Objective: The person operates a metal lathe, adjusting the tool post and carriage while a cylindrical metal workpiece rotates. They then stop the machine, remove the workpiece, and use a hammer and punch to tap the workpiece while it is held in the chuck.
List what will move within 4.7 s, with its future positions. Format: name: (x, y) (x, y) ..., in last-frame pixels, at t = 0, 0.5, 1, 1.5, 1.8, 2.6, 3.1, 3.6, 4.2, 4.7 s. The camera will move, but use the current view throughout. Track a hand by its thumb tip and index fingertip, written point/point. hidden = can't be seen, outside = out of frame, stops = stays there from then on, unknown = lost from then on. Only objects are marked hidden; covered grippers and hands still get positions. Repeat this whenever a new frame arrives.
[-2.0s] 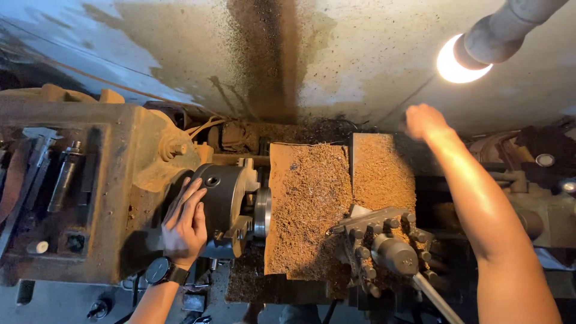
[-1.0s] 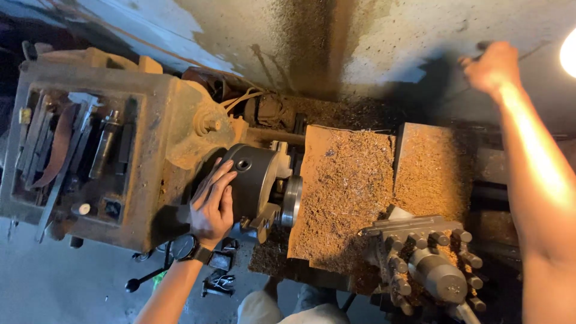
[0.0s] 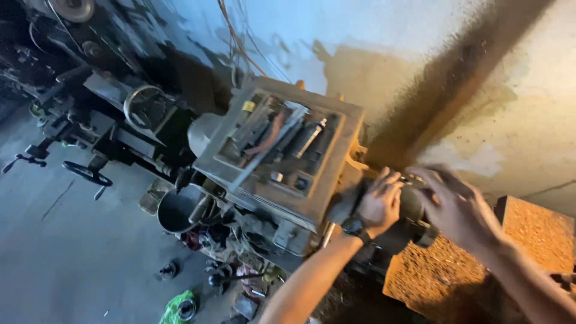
brown sandpaper strip: (269, 136) (277, 125) (381, 236) (413, 286) (415, 287) (412, 264) (405, 249) (407, 250) outside (363, 282)
left hand: (397, 193)/(400, 183) (397, 199)/(403, 183) (367, 224)/(398, 224) (403, 289)/(411, 295) (375, 280)/(373, 278) (341, 277)/(323, 290) outside/(400, 322) (406, 323)/(403, 315) (302, 250)/(281, 241) (337, 287)/(348, 269)
right hand: (412, 190)/(414, 171) (256, 153)/(250, 145) (397, 292)/(396, 284) outside/(449, 317) (428, 283)/(426, 276) (417, 269)/(418, 265) (416, 256)/(420, 246) (416, 259)/(419, 246) (423, 319)/(425, 312) (375, 283)/(378, 273)

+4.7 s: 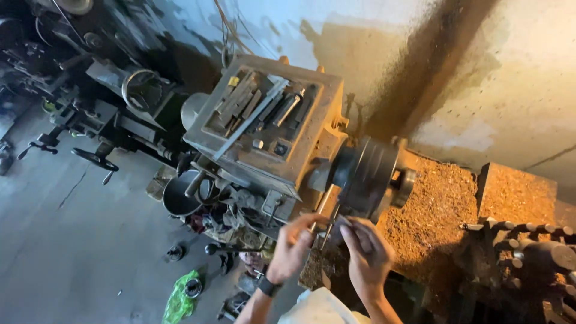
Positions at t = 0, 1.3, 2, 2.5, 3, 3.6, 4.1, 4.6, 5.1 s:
brown sandpaper strip: (336, 230) (245, 118) stops
T-handle chuck key: hidden hidden (275, 251) (381, 93) (391, 99) (365, 150) (365, 150) (367, 150) (400, 151)
left hand: (311, 233)/(321, 219) (333, 240)/(322, 243) (273, 248)/(269, 247) (386, 82)/(387, 62) (414, 105)/(390, 94) (395, 159)/(374, 137) (386, 158)/(368, 131) (386, 152)/(366, 148) (420, 178)/(421, 152)
right hand: (345, 230)/(349, 221) (349, 288)/(346, 289) (361, 267)/(354, 267) unknown

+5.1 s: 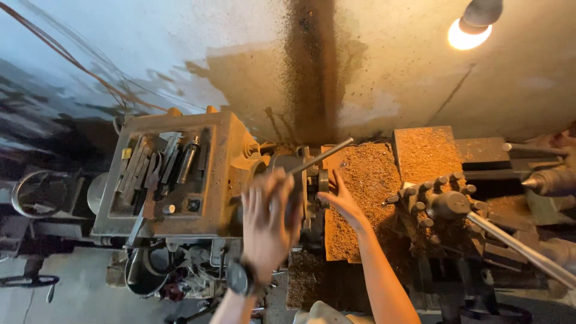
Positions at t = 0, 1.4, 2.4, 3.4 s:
cylindrical steel workpiece: (323, 187) outside (504, 246) (504, 246)
T-handle chuck key: (284, 176) (276, 185) stops
left hand: (301, 200)/(289, 179) outside (410, 209)/(396, 180) (473, 293)/(466, 262)
right hand: (319, 194)/(335, 168) outside outside (526, 212)/(512, 194)

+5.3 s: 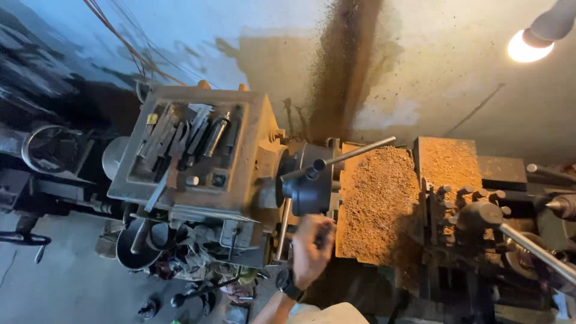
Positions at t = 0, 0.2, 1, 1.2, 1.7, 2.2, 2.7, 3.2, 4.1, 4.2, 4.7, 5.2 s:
round lathe chuck: (313, 180) (309, 179) (315, 182) (315, 188) (315, 187) (318, 174) (317, 165) (313, 171) (307, 181) (300, 191) (301, 183) (304, 184)
T-handle chuck key: (318, 167) (312, 162) (317, 156) (317, 162) (310, 160) (308, 161) (309, 161) (306, 161) (300, 161) stops
left hand: (336, 230)/(338, 219) (322, 181)/(302, 157) (322, 170)/(319, 157) (322, 171)/(318, 161) (323, 168)/(314, 156) (322, 174)/(314, 165) (318, 169)/(314, 168) (319, 169)/(311, 168) (298, 166)/(308, 166) (311, 170)/(309, 167) (309, 167)/(307, 162) (313, 170)/(309, 164)
right hand: (531, 243)/(529, 230) (402, 176)/(415, 149) (302, 130)/(312, 105) (325, 230)/(314, 192) (276, 203)/(271, 178) (255, 198)/(250, 173) (258, 181)/(248, 160) (247, 147)/(251, 149) (283, 207)/(276, 165) (270, 175)/(264, 133) (291, 141)/(273, 112) (298, 128)/(278, 110)

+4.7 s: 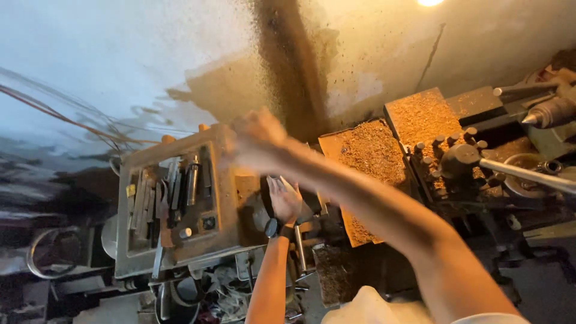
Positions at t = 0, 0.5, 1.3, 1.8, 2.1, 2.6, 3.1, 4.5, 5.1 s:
round lathe chuck: (295, 193) (295, 194) (298, 191) (290, 198) (294, 194) (292, 188) (295, 185) (296, 180) (293, 167)
T-handle chuck key: (281, 180) (282, 182) (293, 174) (293, 174) (305, 170) (295, 171) (295, 169) (279, 177) hidden
left hand: (294, 178)/(290, 173) (297, 180)/(292, 176) (303, 188)/(290, 176) (301, 185)/(293, 170) (307, 180)/(296, 171) (305, 175)/(293, 168) (304, 176)/(300, 170) (298, 178)/(293, 175) (293, 179)/(292, 180)
right hand: (259, 166)/(232, 146) (265, 149)/(240, 140) (283, 289)/(278, 236) (307, 228)/(276, 187) (288, 136)/(295, 97) (270, 137)/(280, 97) (287, 120)/(269, 116) (246, 202)/(245, 187) (263, 179)/(237, 160)

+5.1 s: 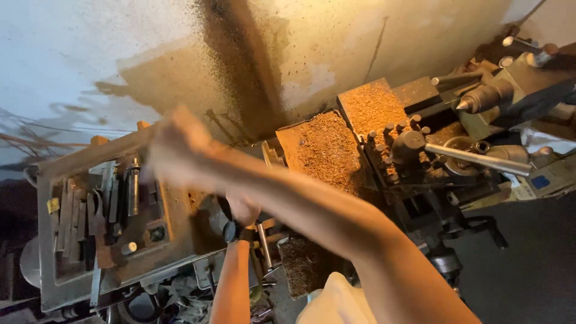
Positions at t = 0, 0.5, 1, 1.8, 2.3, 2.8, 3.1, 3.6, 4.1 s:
round lathe chuck: (252, 162) (254, 164) (255, 174) (262, 181) stops
T-handle chuck key: hidden hidden (232, 173) (235, 185) (233, 179) (224, 190) (228, 179) (234, 178) (233, 178)
small metal pin: hidden hidden hidden (353, 207) (287, 175) (283, 179) (320, 187) (306, 167) (335, 177)
left hand: (253, 174)/(252, 175) (253, 174)/(252, 174) (254, 175)/(253, 172) (270, 223)/(296, 213) (267, 238)/(247, 229) (234, 260)/(224, 243) (171, 110)/(170, 102) (227, 249)/(224, 233) (141, 182)/(157, 178)
right hand: (220, 177)/(188, 158) (199, 174)/(187, 147) (170, 207)/(154, 171) (342, 206)/(342, 200) (288, 168)/(287, 172) (284, 180)/(285, 176) (322, 183)/(315, 179) (313, 144)/(297, 154) (336, 168)/(332, 178)

